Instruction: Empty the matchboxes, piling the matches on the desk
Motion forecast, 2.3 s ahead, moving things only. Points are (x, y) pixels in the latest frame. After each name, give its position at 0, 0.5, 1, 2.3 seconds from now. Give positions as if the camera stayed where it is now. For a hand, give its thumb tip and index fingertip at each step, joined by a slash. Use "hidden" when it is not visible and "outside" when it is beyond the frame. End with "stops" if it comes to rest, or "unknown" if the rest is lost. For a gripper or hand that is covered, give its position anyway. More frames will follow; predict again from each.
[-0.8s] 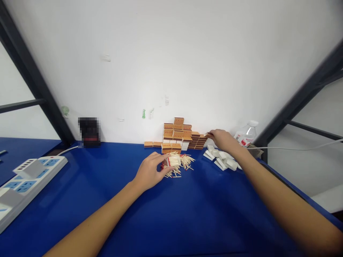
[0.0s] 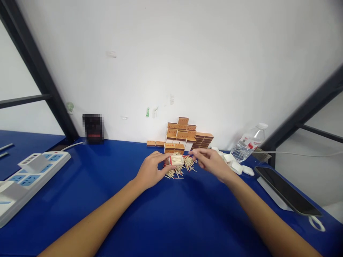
white matchbox tray: (176, 161) (190, 154) (192, 152) (196, 151)
bunch of red-tipped matches: (176, 159) (190, 153) (190, 159) (190, 159)
left hand: (176, 168)/(175, 155) (173, 166)/(172, 156) (171, 164)/(171, 159) (169, 161)/(170, 158)

